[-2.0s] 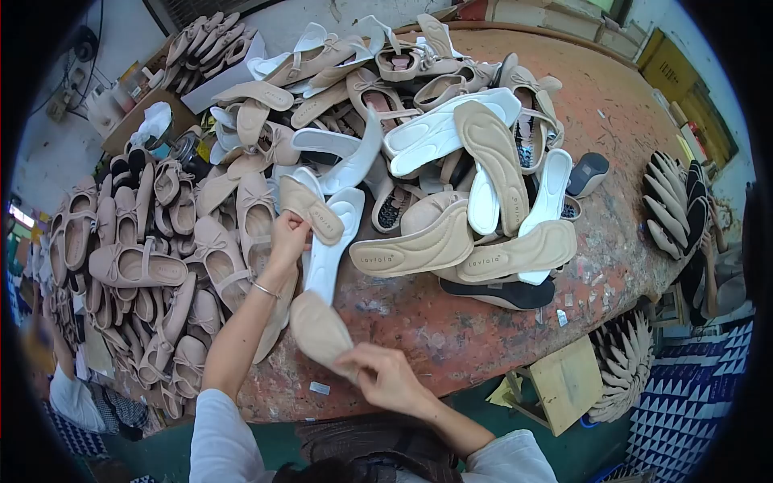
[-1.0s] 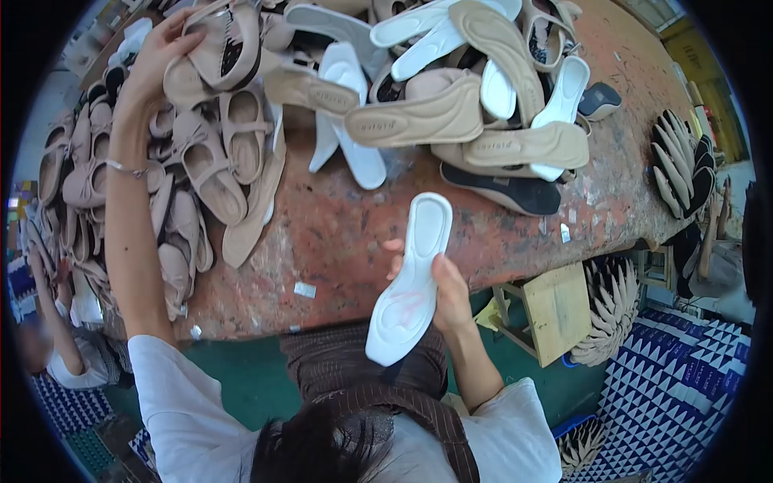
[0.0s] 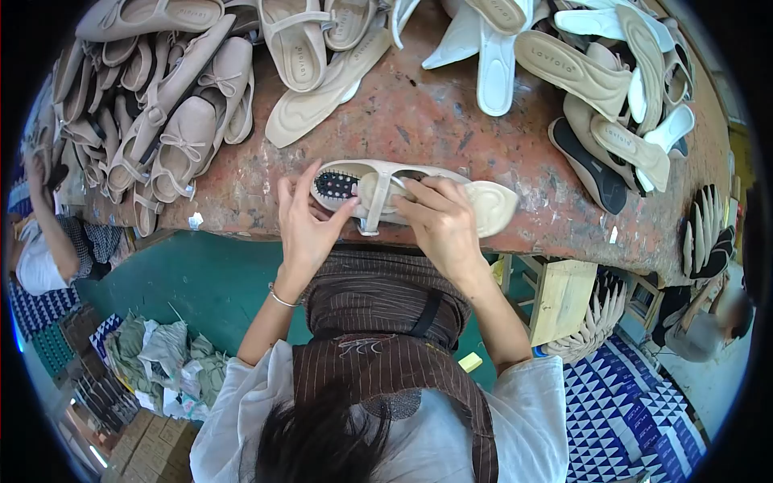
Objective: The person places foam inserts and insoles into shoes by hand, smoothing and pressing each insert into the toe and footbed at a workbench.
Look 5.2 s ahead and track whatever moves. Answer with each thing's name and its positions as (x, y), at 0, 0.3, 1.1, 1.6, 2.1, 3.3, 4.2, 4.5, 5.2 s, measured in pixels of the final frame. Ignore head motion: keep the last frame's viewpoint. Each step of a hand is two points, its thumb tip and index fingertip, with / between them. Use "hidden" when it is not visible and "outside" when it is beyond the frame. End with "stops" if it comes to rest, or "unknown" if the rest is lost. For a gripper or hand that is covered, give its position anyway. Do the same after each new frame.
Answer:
beige insole with white foam underside: (449, 203) (406, 193) (389, 190) (398, 196) (406, 168) (408, 166) hidden hidden hidden
beige ballet flat with bow and strap: (393, 193) (388, 184) (382, 187) (391, 189) (398, 168) (416, 149) (421, 152) (417, 141) hidden
left hand: (347, 200)/(320, 162) (335, 193)/(317, 168) (333, 182)/(322, 171) (324, 173)/(322, 173) (331, 192)/(323, 194) (417, 243)/(424, 211) (409, 248)/(417, 219) (415, 238)/(417, 211) unknown
right hand: (412, 215)/(404, 200) (377, 204)/(365, 192) (359, 199)/(352, 191) (353, 216)/(338, 196) (411, 196)/(402, 177) (402, 195)/(400, 162) (410, 163)/(418, 138) (409, 148)/(413, 142) (636, 177)/(645, 143)

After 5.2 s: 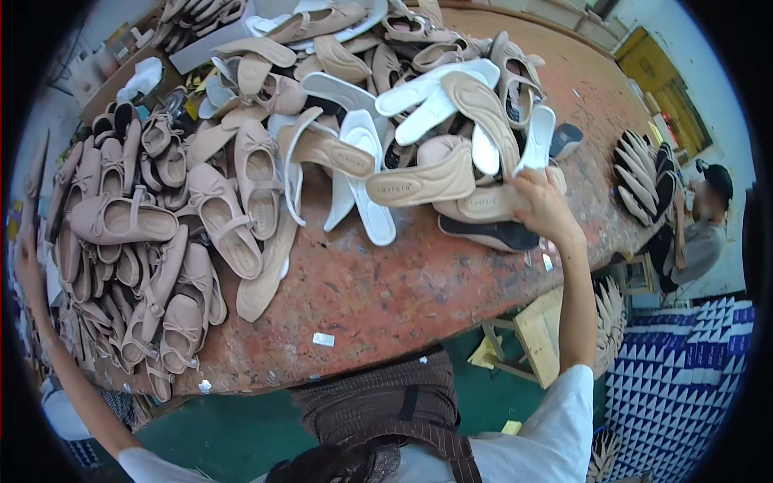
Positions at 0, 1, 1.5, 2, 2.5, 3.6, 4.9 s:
beige insole with white foam underside: (507, 200) (489, 198) (375, 302) (334, 328) (329, 328) (344, 340) hidden
beige ballet flat with bow and strap: hidden (285, 176) (317, 333) (314, 332) (314, 328) (330, 302) (329, 294)
left hand: (30, 240)/(28, 230) (290, 219)/(247, 150) (286, 349)/(265, 340) (301, 358)/(262, 330) (282, 337)/(270, 333) (376, 376)/(364, 349) (365, 357)/(360, 345)
right hand: (518, 213)/(510, 182) (499, 214)/(503, 202) (392, 330)/(386, 301) (327, 346)/(320, 343) (313, 344)/(298, 338) (349, 352)/(342, 335) (329, 311)/(326, 305)

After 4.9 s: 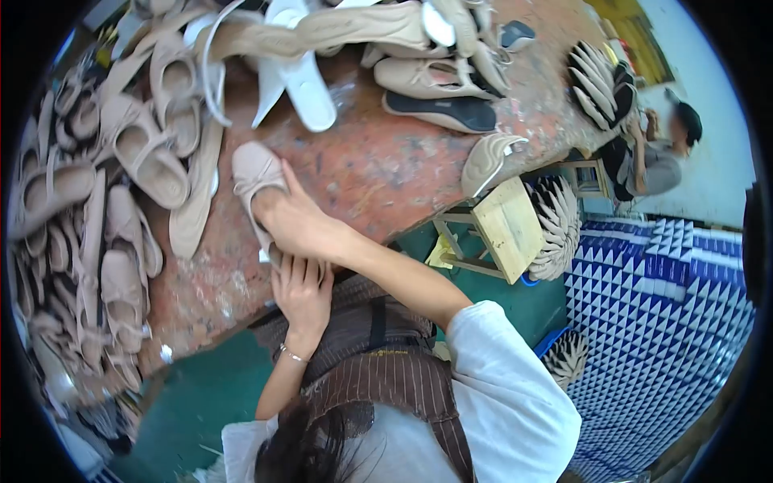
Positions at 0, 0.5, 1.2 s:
beige insole with white foam underside: (492, 163) (483, 162) (515, 205)
right hand: (270, 219)/(266, 213) (501, 141)/(504, 144) (541, 185)/(516, 167)

